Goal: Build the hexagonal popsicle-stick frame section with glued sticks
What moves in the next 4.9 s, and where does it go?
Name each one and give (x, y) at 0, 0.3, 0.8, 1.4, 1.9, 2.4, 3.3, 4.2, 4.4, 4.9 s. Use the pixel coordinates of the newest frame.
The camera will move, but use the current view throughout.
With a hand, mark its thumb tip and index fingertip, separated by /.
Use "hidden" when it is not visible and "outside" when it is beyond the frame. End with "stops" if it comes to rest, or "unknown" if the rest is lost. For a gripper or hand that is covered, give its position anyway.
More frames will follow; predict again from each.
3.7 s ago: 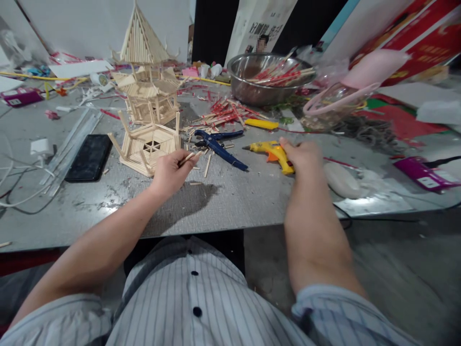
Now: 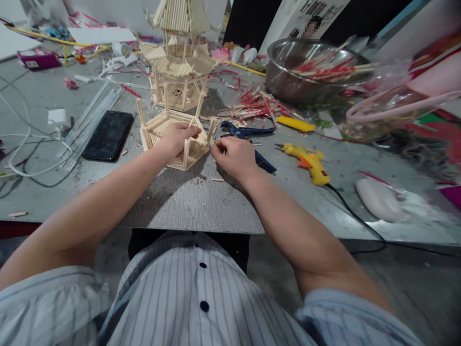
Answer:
left hand: (197, 132)/(200, 136) (196, 129)/(199, 135) (188, 131)/(189, 136) (198, 137)/(201, 140) (196, 138)/(201, 142) stops

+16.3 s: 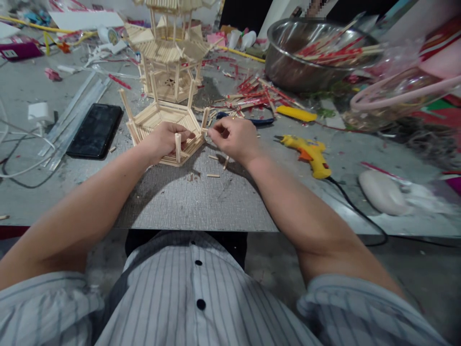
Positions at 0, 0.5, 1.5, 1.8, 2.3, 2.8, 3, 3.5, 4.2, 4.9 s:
thin wooden stick: hidden (173, 109) (183, 108) (183, 111) (184, 113) (186, 101) (192, 110) (208, 131) (201, 128) (206, 191)
left hand: (189, 135)/(193, 141) (178, 107)/(180, 112) (183, 117)/(175, 127) (184, 118)/(182, 133) (185, 119)/(181, 136) (181, 104)/(182, 118) (188, 123)/(193, 95) (200, 140)/(204, 126) (190, 144)/(178, 161) (186, 204)/(176, 211)
right hand: (208, 132)/(213, 137) (220, 123)/(221, 132) (204, 136)/(206, 140) (205, 135)/(207, 141) (205, 134)/(206, 140) (213, 125)/(214, 124) (216, 124)/(212, 116) (213, 124)/(217, 127) (195, 147)/(195, 121) (211, 161)/(214, 159)

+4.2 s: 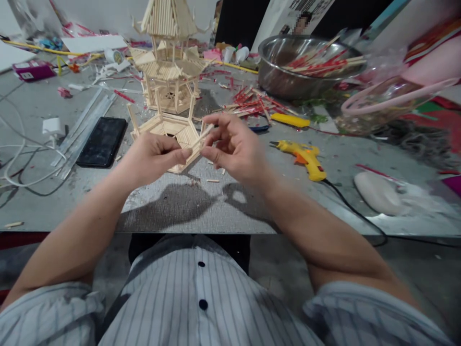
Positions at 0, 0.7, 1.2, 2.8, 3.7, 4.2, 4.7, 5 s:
yellow hot glue gun: (303, 157) (303, 157) (303, 157) (303, 157) (310, 143) (294, 133) (270, 150) (271, 151)
thin wooden stick: (200, 138) (207, 195) (201, 177) (186, 124) (161, 109) (154, 105) (150, 92) (188, 115)
left hand: (191, 153)/(180, 168) (188, 208)/(179, 215) (189, 192)/(178, 200) (183, 151)/(178, 156) (169, 130)/(170, 136) (165, 126)/(164, 137) (163, 122)/(157, 129) (178, 138)/(173, 147)
right hand: (195, 155)/(195, 132) (211, 168)/(213, 165) (206, 176)/(204, 169) (271, 124)/(269, 125) (305, 159)/(326, 141) (281, 155)/(284, 141) (257, 166)/(256, 159) (258, 166)/(257, 158)

